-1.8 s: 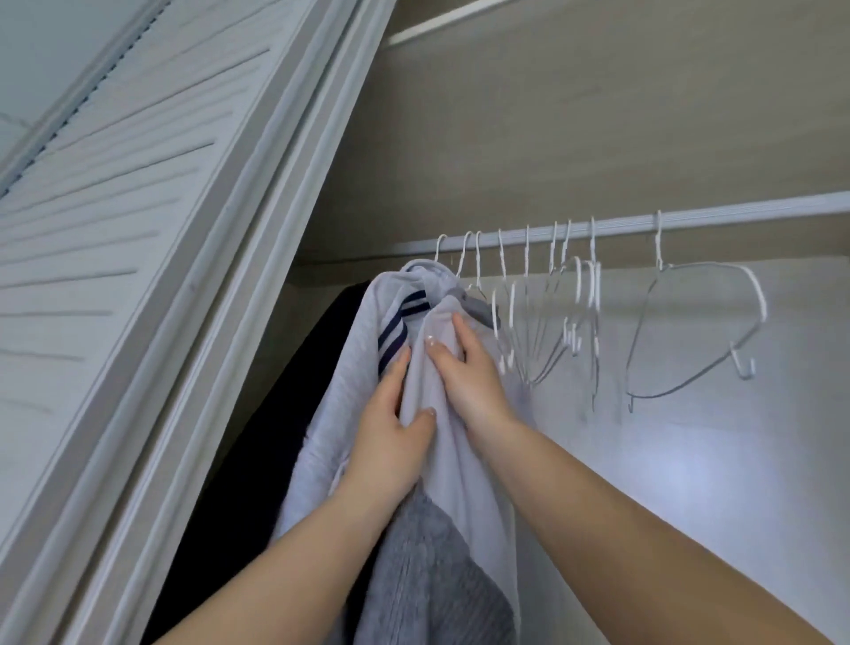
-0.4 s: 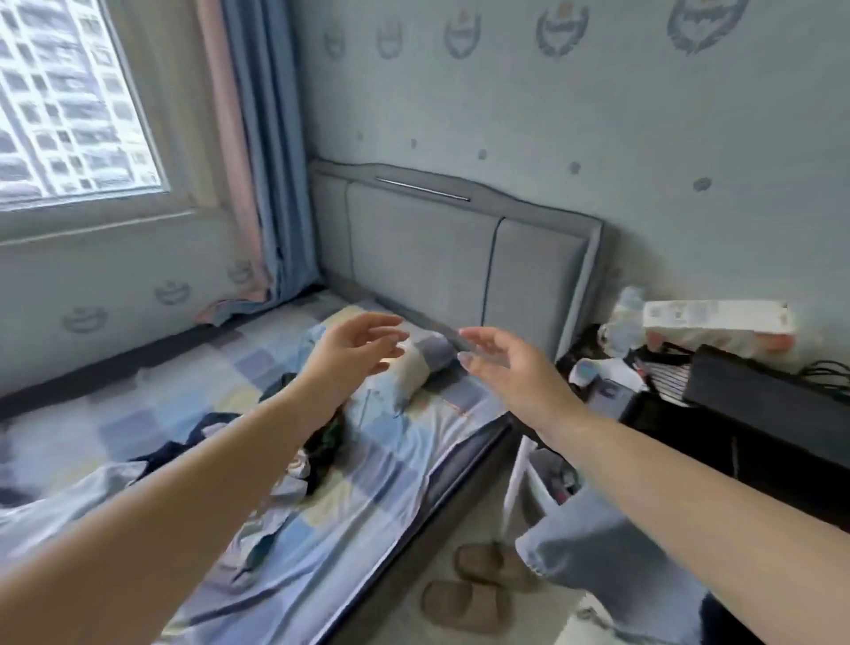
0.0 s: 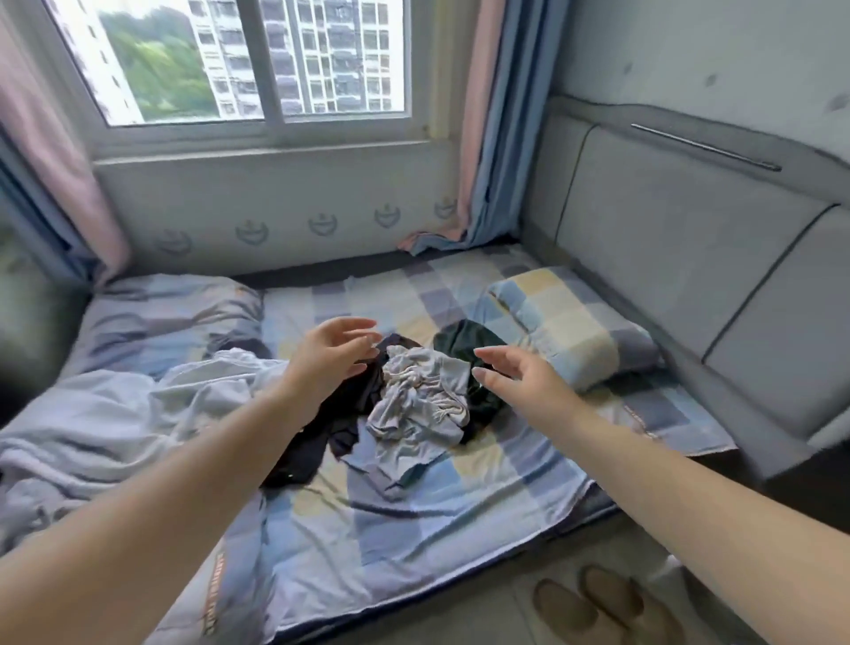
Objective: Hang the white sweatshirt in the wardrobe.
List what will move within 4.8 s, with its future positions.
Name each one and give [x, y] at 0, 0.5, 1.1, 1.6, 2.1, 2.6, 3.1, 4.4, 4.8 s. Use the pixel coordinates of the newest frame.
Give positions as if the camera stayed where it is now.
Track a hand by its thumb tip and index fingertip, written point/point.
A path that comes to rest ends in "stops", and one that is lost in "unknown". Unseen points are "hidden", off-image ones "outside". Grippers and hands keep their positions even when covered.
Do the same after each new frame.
white sweatshirt: [80, 432] [80, 432] [80, 432] [80, 432] [68, 434] [16, 407] outside [184, 290] [317, 425]
left hand: [371, 338]/[377, 328] [282, 399]/[281, 394] [151, 454]/[152, 447] [167, 478]/[162, 463] [152, 480]/[133, 458] outside outside [52, 83]/[40, 91] [389, 102]/[380, 104]
right hand: [470, 371]/[470, 353] [382, 355]/[379, 351] [239, 405]/[241, 402] [187, 461]/[205, 440] [136, 472]/[138, 473] [75, 430]/[78, 404] outside [311, 123]/[333, 127] [822, 146]/outside

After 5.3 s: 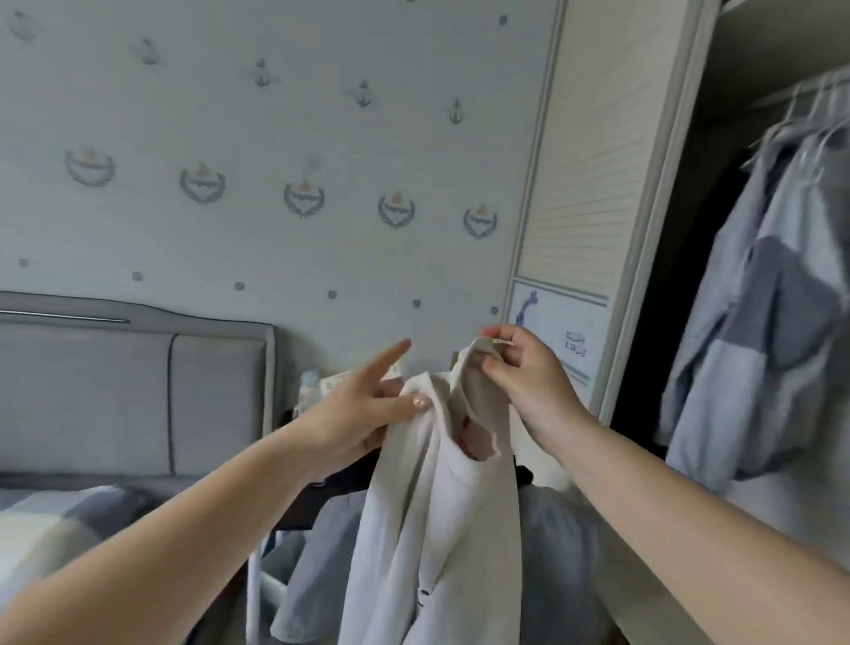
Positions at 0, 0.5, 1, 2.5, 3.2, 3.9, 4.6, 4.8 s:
white sweatshirt: [438, 519] [608, 429] [598, 367] [782, 264] [766, 256] [734, 282] [618, 385] [604, 393]
white wire hanger: hidden outside outside outside outside outside [782, 350] [743, 357]
left hand: [427, 407]/[423, 353] [618, 368]/[614, 364] [688, 344]/[694, 359] [744, 246]/[738, 243] [778, 240]/[777, 242] [758, 262]/[738, 267] [666, 349]/[649, 344] [653, 350]/[636, 344]
right hand: [476, 356]/[474, 338] [633, 344]/[635, 337] [658, 360]/[676, 350] outside outside outside outside/[807, 356] [834, 357]/[800, 367]

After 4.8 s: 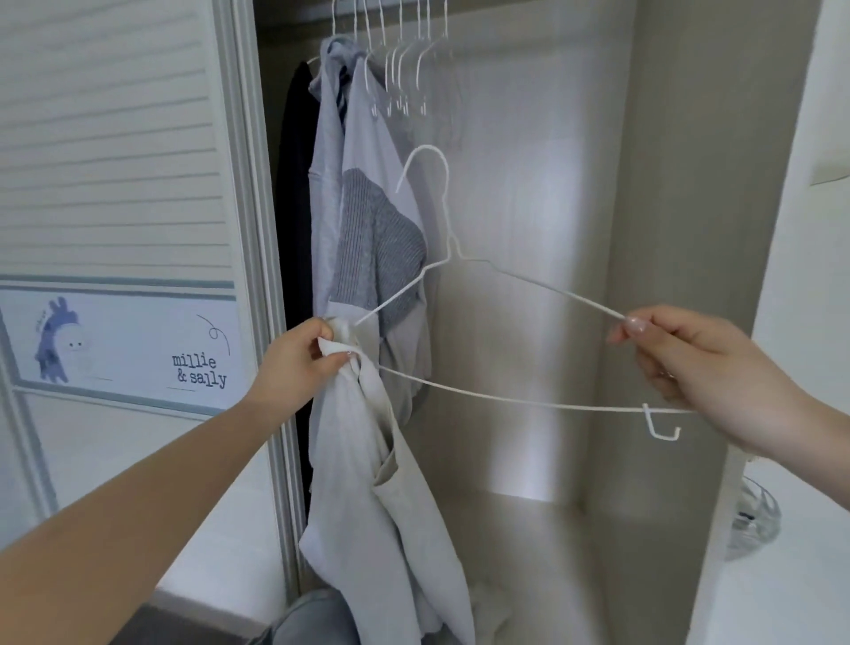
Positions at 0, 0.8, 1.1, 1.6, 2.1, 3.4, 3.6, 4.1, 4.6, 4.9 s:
white sweatshirt: [379, 505] [381, 542] [385, 548] [383, 562] [406, 578] [528, 533] [522, 535] [518, 508] [523, 347] [468, 309]
white wire hanger: [491, 332] [461, 396] [457, 401] [482, 392] [432, 384] [521, 324] [507, 323] [508, 313] [499, 199] [481, 164]
left hand: [348, 353]/[328, 355] [391, 375]/[360, 377] [397, 348]/[363, 364] [416, 290]/[400, 332] [375, 307]/[355, 342] [465, 328]/[452, 330] [446, 320]/[453, 321] [442, 309]/[419, 329] [459, 242]/[467, 250] [454, 189]/[460, 215]
right hand: [627, 310]/[607, 335] [607, 347]/[588, 376] [584, 369]/[561, 378] [430, 581]/[414, 523] [519, 542]/[518, 528] [625, 375]/[651, 365] [638, 389]/[614, 348] [588, 321]/[596, 354] [544, 197]/[496, 192] [465, 184]/[446, 187]

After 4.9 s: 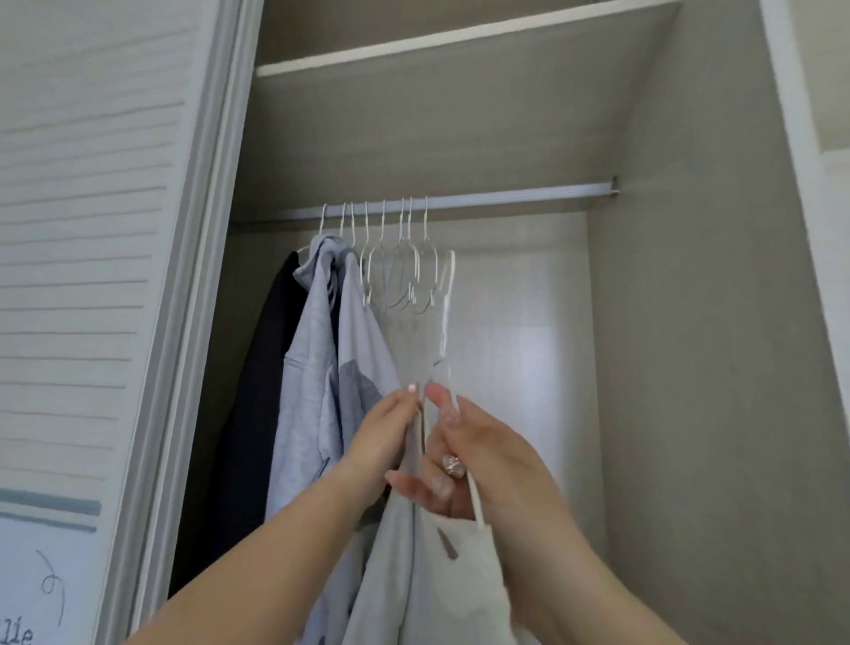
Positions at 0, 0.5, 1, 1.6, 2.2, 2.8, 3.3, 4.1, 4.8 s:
white sweatshirt: [432, 585] [399, 480] [390, 432] [400, 434] [353, 406] [342, 369] [369, 349] [344, 393] [353, 492]
white wire hanger: [448, 392] [403, 363] [390, 342] [393, 345] [348, 296] [350, 264] [356, 240] [353, 264] hidden
white wire hanger: [429, 273] [429, 273] [431, 275] [488, 269] [488, 269] [488, 269] hidden hidden hidden
bunch of white wire hangers: [404, 273] [404, 273] [415, 272] [451, 277] [451, 277] [451, 277] [451, 277] [451, 277] hidden
white wire hanger: [376, 273] [376, 273] [380, 273] [414, 285] [363, 282] [363, 282] [363, 282] [363, 282] hidden
left hand: [421, 391]/[429, 419] [379, 276]/[349, 256] [411, 288]/[417, 291] [436, 285]/[436, 276] [337, 267]/[360, 278] unknown
right hand: [428, 410]/[400, 420] [372, 391]/[380, 358] [376, 356]/[378, 332] [382, 359]/[383, 330] [335, 293]/[334, 305] [332, 266]/[326, 269] [353, 246]/[346, 250] [340, 312]/[356, 296] [176, 568]/[200, 511]

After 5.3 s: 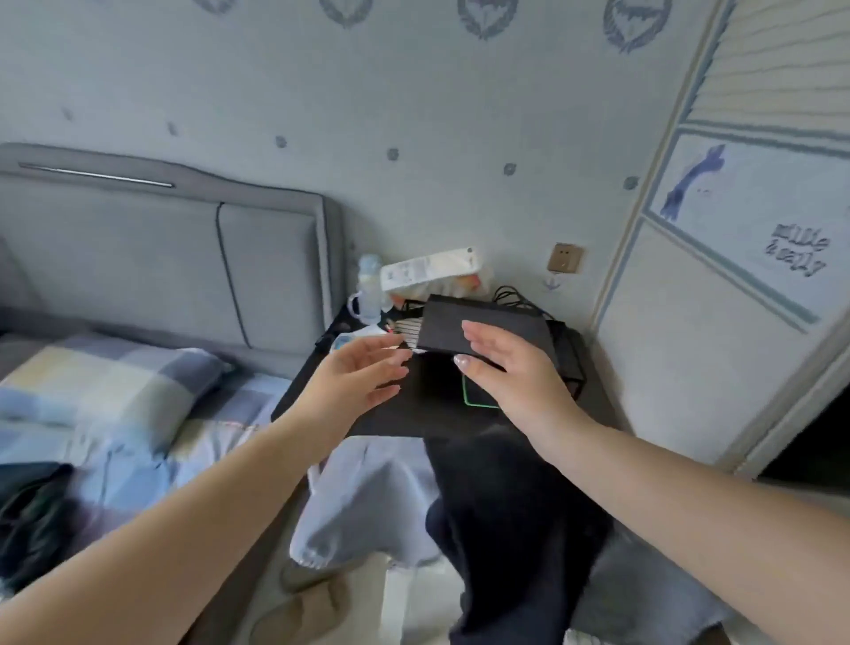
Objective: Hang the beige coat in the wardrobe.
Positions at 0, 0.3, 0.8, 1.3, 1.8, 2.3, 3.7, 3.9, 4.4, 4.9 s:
left hand: [402, 363]/[404, 345] outside unknown
right hand: [451, 357]/[455, 318] outside outside unknown

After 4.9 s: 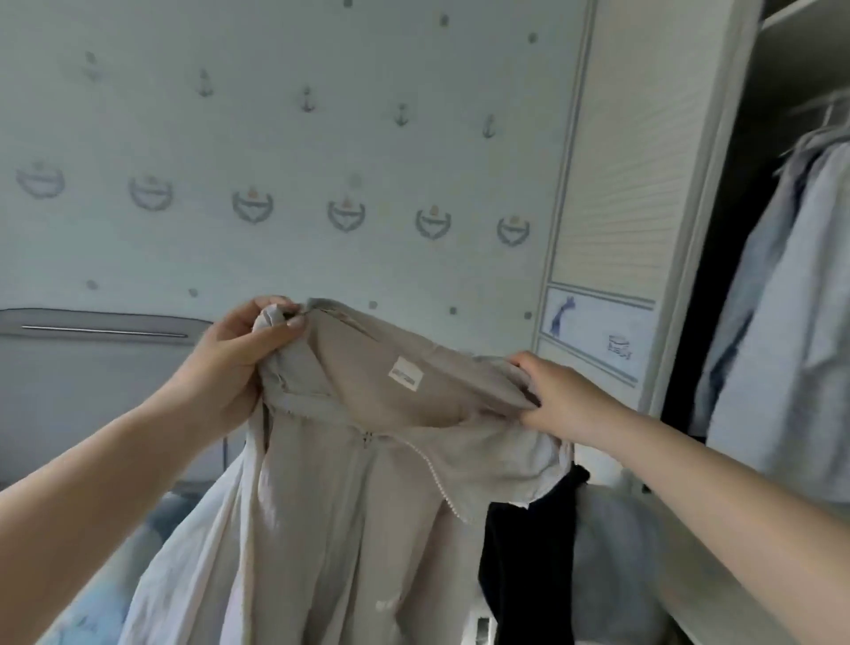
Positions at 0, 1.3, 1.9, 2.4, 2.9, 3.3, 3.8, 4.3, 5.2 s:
beige zip coat: [372, 479] [700, 278] [751, 247] [804, 243] [808, 251] [755, 281] [668, 366] [650, 402] [653, 393]
white wire hanger: hidden outside outside outside outside outside [824, 325] [790, 355] [785, 375]
left hand: [295, 323]/[291, 313] [730, 255]/[732, 223] [805, 201]/[800, 171] outside outside [820, 267]/[823, 209] [719, 347]/[741, 313] [680, 355]/[674, 360] [703, 385]/[710, 380]
right hand: [510, 414]/[499, 367] outside outside outside outside outside outside outside outside

